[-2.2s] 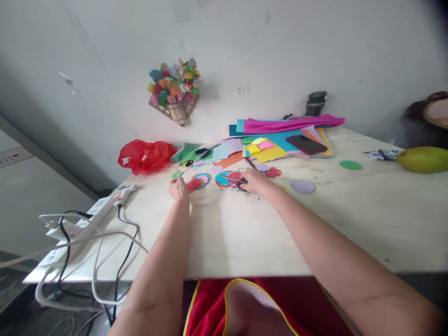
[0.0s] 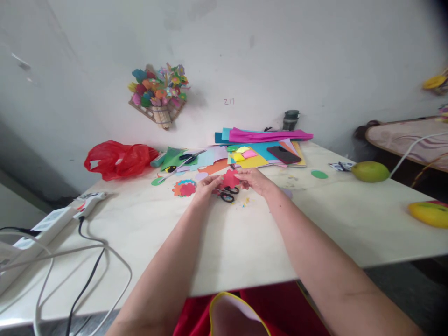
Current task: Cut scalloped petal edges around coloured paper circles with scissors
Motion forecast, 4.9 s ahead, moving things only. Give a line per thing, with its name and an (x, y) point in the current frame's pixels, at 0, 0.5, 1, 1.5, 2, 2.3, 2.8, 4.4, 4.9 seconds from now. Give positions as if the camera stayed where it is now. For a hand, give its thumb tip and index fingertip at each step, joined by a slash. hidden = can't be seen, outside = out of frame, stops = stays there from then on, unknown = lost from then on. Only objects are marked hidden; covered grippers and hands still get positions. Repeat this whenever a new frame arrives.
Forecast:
red scalloped paper flower: (230, 179) (228, 181) (225, 181) (224, 180) (223, 180) (222, 183) (221, 181) (188, 191) (192, 189)
left hand: (223, 177)/(223, 179) (223, 181)/(220, 185) (220, 181)/(219, 183) (217, 182)/(216, 183) (216, 179)/(216, 181) (215, 177)/(215, 177) (218, 179)/(213, 175) (172, 185)/(169, 181) (200, 192)/(181, 180)
right hand: (233, 176)/(236, 179) (230, 177)/(233, 181) (228, 177)/(231, 181) (227, 174)/(230, 180) (226, 180)/(226, 180) (231, 180)/(223, 181) (222, 176)/(223, 179) (198, 181)/(195, 179) (197, 180)/(196, 180)

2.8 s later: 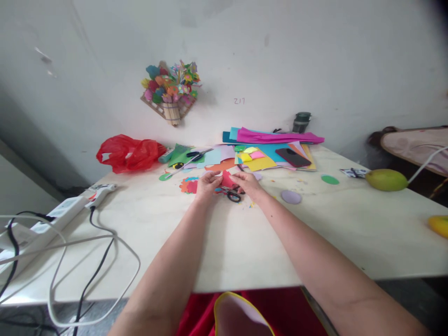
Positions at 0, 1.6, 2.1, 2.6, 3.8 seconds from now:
red scalloped paper flower: (228, 180) (194, 188) (198, 187) (195, 186) hidden
left hand: (225, 178)/(220, 174) (179, 181)/(176, 177) (206, 190)/(188, 177) (201, 188)/(187, 174) (192, 187)/(187, 177)
right hand: (230, 175)/(230, 179) (204, 179)/(201, 176) (203, 178)/(202, 178) unknown

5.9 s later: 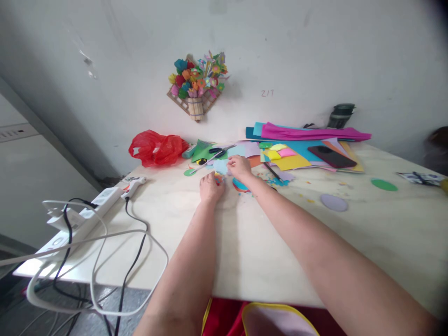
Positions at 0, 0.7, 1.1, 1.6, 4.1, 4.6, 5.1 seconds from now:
light blue scalloped paper flower: (221, 166) (219, 168) (222, 170) (222, 171) (226, 168) (264, 170) (269, 175)
left hand: (223, 182)/(216, 174) (216, 169)/(215, 174) (219, 169)/(218, 177) (218, 169)/(217, 177) (218, 168)/(218, 176) (210, 168)/(213, 172) (261, 171)/(254, 170)
right hand: (229, 165)/(226, 167) (225, 167)/(225, 169) (228, 168)/(228, 169) (229, 169)/(229, 170) (227, 165)/(233, 172) (269, 169)/(274, 173) (276, 177)/(279, 180)

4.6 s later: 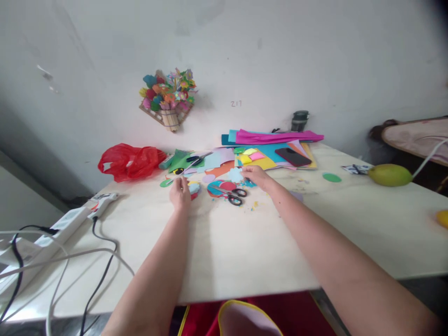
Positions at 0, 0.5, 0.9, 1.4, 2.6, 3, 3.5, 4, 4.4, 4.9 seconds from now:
black-handled scissors: (234, 195) (234, 195) (234, 195) (234, 195) (232, 192) (246, 175) (253, 177) (260, 181) stops
light blue scalloped paper flower: (235, 175) (239, 180) (234, 187) (231, 188) (212, 176) stops
left hand: (184, 178)/(189, 182) (231, 177)/(226, 176) (235, 188)/(230, 177) (233, 188)/(228, 179) (214, 174)/(209, 182) (211, 174)/(207, 182) (212, 175)/(210, 179) (207, 175)/(205, 180) (211, 174)/(209, 178) (210, 174)/(208, 179)
right hand: (239, 174)/(244, 177) (245, 181)/(248, 183) (238, 188)/(240, 188) (233, 185)/(235, 184) (234, 195)/(230, 188) (247, 179)/(247, 173) (257, 179)/(259, 174) (235, 195)/(234, 183) (229, 191)/(230, 179) unknown

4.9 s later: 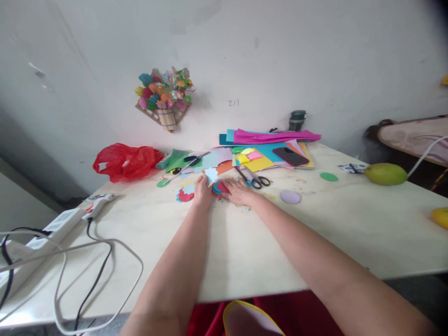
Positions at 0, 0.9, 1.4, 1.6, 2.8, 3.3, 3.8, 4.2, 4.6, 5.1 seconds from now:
light blue scalloped paper flower: (211, 175) (177, 175) (165, 187) (179, 182) (209, 184) (215, 190) (219, 189) (216, 186) (212, 181) (208, 176)
lilac paper circle: hidden (206, 178) (204, 179) (205, 179) (217, 177) (218, 182) (224, 178) (226, 177) (226, 177) (221, 174)
left hand: (208, 174)/(206, 179) (175, 172)/(177, 172) (162, 182)/(163, 187) (170, 186)/(172, 187) (207, 174)/(207, 176) (216, 180)/(214, 176) (221, 182)/(218, 185) (217, 181)/(216, 181) (211, 178)/(207, 181) (204, 176)/(205, 175)

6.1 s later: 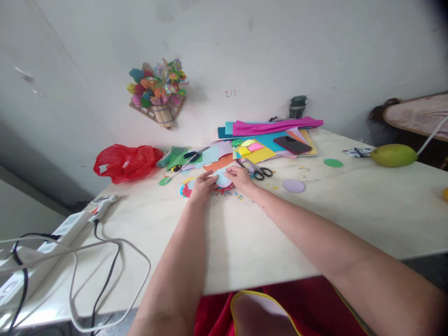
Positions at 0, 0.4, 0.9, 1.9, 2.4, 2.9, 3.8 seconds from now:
left hand: (219, 175)/(215, 173) (226, 181)/(221, 181) (226, 183)/(221, 181) (225, 183)/(220, 179) (225, 182)/(220, 179) (222, 177)/(222, 178) (225, 177)/(222, 178)

